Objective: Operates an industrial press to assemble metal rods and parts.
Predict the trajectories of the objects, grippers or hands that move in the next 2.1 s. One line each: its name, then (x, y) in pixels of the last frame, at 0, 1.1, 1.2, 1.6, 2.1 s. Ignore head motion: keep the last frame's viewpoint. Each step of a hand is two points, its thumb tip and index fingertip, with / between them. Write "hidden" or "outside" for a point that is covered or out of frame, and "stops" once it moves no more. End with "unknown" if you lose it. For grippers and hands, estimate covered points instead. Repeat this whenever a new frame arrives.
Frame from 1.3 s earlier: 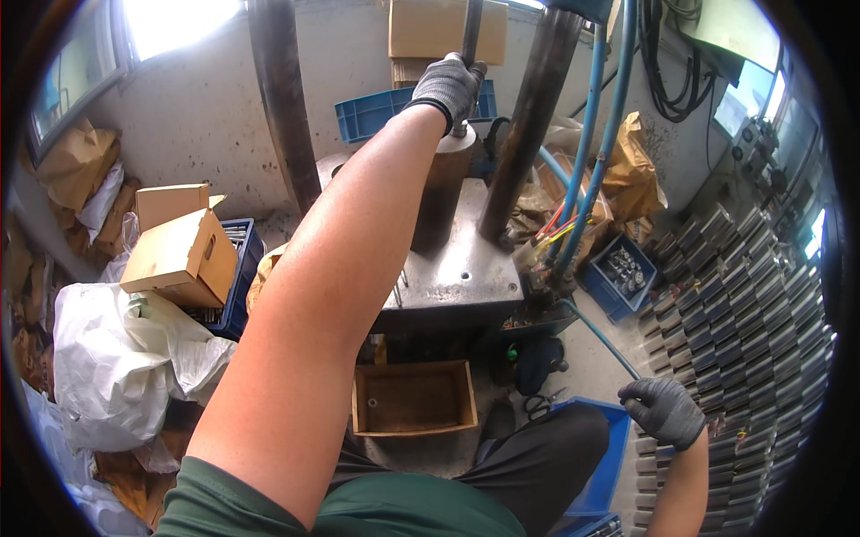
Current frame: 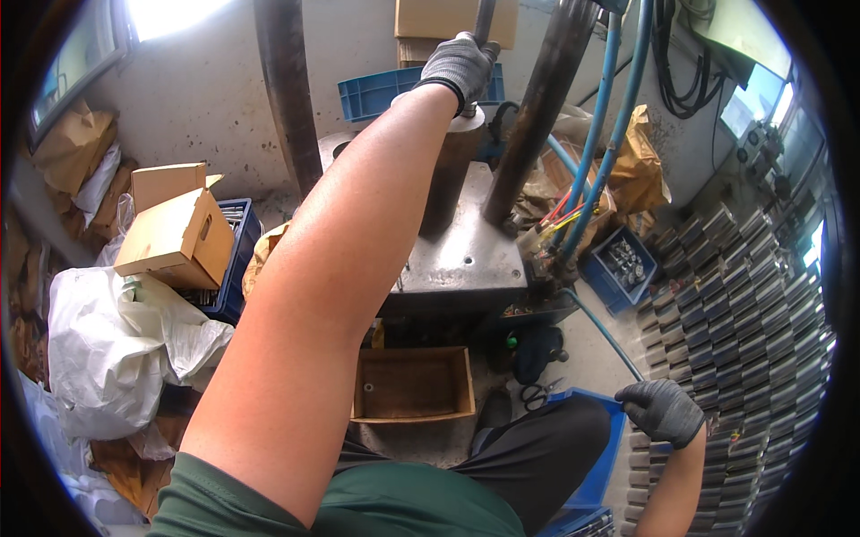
metal rod with bearing: (477, 56) (475, 55) (475, 55) (516, 145) (457, 314)
press control lever with ball end: (607, 338) (629, 266) (629, 264) (633, 279) (616, 330)
left hand: (494, 45)/(475, 52) (492, 46)/(474, 53) (491, 46)/(473, 52) (506, 159)/(510, 124) (461, 309)/(469, 319)
right hand: (629, 405)/(622, 394) (683, 191)/(681, 187) (676, 184)/(676, 184) (682, 219)/(683, 215) (588, 394)/(586, 371)

